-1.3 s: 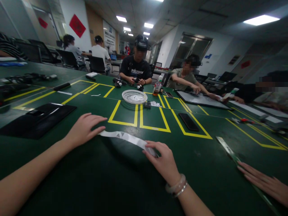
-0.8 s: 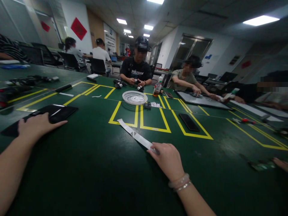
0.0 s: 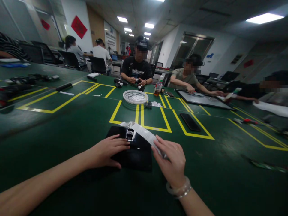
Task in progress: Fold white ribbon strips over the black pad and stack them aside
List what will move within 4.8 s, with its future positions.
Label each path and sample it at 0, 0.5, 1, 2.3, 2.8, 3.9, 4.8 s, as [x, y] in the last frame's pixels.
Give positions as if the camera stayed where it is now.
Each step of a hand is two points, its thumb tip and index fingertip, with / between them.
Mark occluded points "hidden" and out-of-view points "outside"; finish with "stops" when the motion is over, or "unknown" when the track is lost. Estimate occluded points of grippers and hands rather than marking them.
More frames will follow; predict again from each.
white flat ribbon cable: [144, 133] [121, 153] [121, 153] [48, 124] [102, 132] [165, 123] [132, 126]
glossy black pad (monitor base): [128, 148] [128, 146] [127, 146] [40, 118] [40, 120] [41, 120] [130, 148]
left hand: [120, 166]/[129, 149] [114, 154]/[122, 150] [123, 166]/[133, 141] [65, 120]/[58, 123] [103, 134]/[108, 127] [65, 118]/[48, 116] [126, 172]/[132, 156]
right hand: [155, 147]/[153, 142] [140, 162]/[136, 159] [146, 152]/[141, 146] [146, 154]/[140, 149] [144, 158]/[139, 153] [169, 133]/[168, 131] [151, 144]/[149, 139]

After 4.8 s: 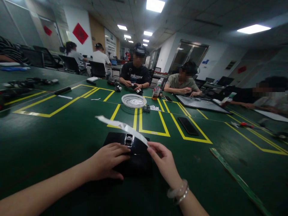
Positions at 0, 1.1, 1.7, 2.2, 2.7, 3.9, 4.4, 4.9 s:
white flat ribbon cable: [130, 130] [116, 158] [57, 124] [64, 124] [70, 124] [171, 125] [164, 124] [117, 152]
glossy black pad (monitor base): [127, 152] [126, 151] [61, 119] [53, 121] [43, 123] hidden [119, 145] [126, 153]
left hand: [122, 178]/[129, 161] [119, 173]/[129, 149] [76, 122]/[67, 117] unknown
right hand: [148, 148]/[147, 144] [141, 162]/[136, 157] [144, 159]/[139, 156] [147, 154]/[143, 153] [146, 155]/[141, 153] [171, 136]/[169, 134] [167, 136]/[166, 133] [142, 159]/[138, 156]

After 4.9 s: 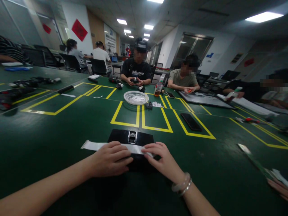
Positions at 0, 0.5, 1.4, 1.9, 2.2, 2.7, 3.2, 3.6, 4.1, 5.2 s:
white flat ribbon cable: [122, 148] [121, 152] [95, 131] [50, 124] [47, 127] [112, 142] [124, 151] [127, 144] [158, 121] [145, 134]
glossy black pad (monitor base): [131, 148] [131, 148] [107, 125] [50, 120] [42, 123] [42, 123] [42, 123] [42, 123] [43, 123] [134, 149]
left hand: [127, 167]/[132, 161] [124, 172]/[133, 146] [110, 139]/[111, 126] [73, 118]/[59, 117] [68, 119]/[52, 121] [113, 145]/[115, 139] [118, 153]/[122, 146] [119, 148]/[122, 135] [67, 121]/[56, 124] [127, 159]/[133, 140]
right hand: [146, 154]/[142, 152] [144, 158]/[140, 157] [151, 150]/[145, 145] [150, 151]/[144, 146] [150, 152]/[144, 147] [143, 162]/[138, 151] [141, 167]/[139, 154] [146, 155]/[143, 144] [163, 137]/[166, 131] [152, 145]/[152, 136]

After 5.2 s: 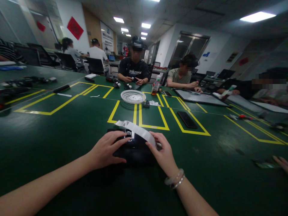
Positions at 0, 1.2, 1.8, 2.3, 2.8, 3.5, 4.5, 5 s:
white flat ribbon cable: [141, 131] [115, 155] [115, 154] [91, 130] [50, 123] [53, 124] [120, 151] [118, 148]
glossy black pad (monitor base): [129, 146] [124, 145] [124, 145] [97, 119] [45, 118] [39, 122] stops
left hand: [124, 156]/[129, 138] [118, 168]/[129, 145] [121, 167]/[130, 142] [102, 133]/[102, 120] [70, 118]/[55, 117] [67, 119]/[60, 121] [116, 154]/[122, 152] [68, 117]/[48, 114]
right hand: [148, 142]/[148, 134] [137, 161]/[132, 158] [142, 152]/[136, 148] [145, 149]/[140, 146] [144, 151]/[140, 148] [143, 153]/[138, 150] [139, 159]/[135, 148] [140, 159]/[137, 149]

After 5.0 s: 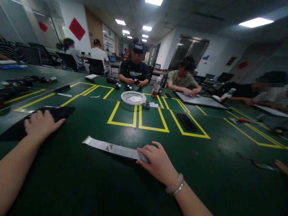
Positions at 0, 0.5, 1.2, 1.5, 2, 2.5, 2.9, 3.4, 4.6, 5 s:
white flat ribbon cable: [118, 150] [124, 143] [149, 125] [147, 125] [124, 147] [114, 155] [114, 155] [114, 155] hidden [50, 124]
glossy black pad (monitor base): [38, 122] [37, 123] [99, 122] [123, 148] [126, 150] [126, 149] [126, 150] [124, 150] hidden [41, 122]
left hand: [68, 118]/[48, 114] [66, 118]/[47, 114] [100, 136]/[101, 118] [116, 167]/[128, 145] [118, 158]/[126, 154] [117, 159]/[125, 158] [118, 170]/[127, 158] [118, 171]/[128, 147] unknown
right hand: [139, 161]/[137, 151] [142, 154]/[140, 145] [156, 141]/[158, 135] [155, 143]/[157, 136] [140, 155]/[138, 145] [137, 163]/[133, 159] [135, 166]/[131, 161] [142, 153]/[140, 150] [140, 157]/[141, 159] [140, 158]/[140, 159]

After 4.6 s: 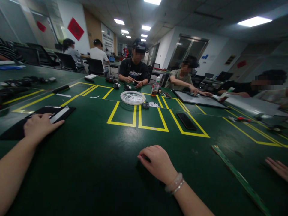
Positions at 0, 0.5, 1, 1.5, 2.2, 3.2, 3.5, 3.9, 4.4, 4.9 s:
white flat ribbon cable: hidden [50, 124] [71, 118] [119, 154] [122, 143] [143, 129] [136, 132] [117, 152] [114, 154] [114, 154]
glossy black pad (monitor base): hidden [40, 122] [40, 122] [40, 122] hidden [122, 160] [126, 151] [127, 148] stops
right hand: [140, 157]/[141, 158] [140, 157]/[140, 159] [140, 157]/[138, 157] [138, 163]/[134, 144] [140, 158]/[138, 148] [152, 141]/[152, 134] [148, 143]/[147, 135] [138, 158]/[136, 153] [136, 163]/[133, 161] [133, 165]/[130, 160]

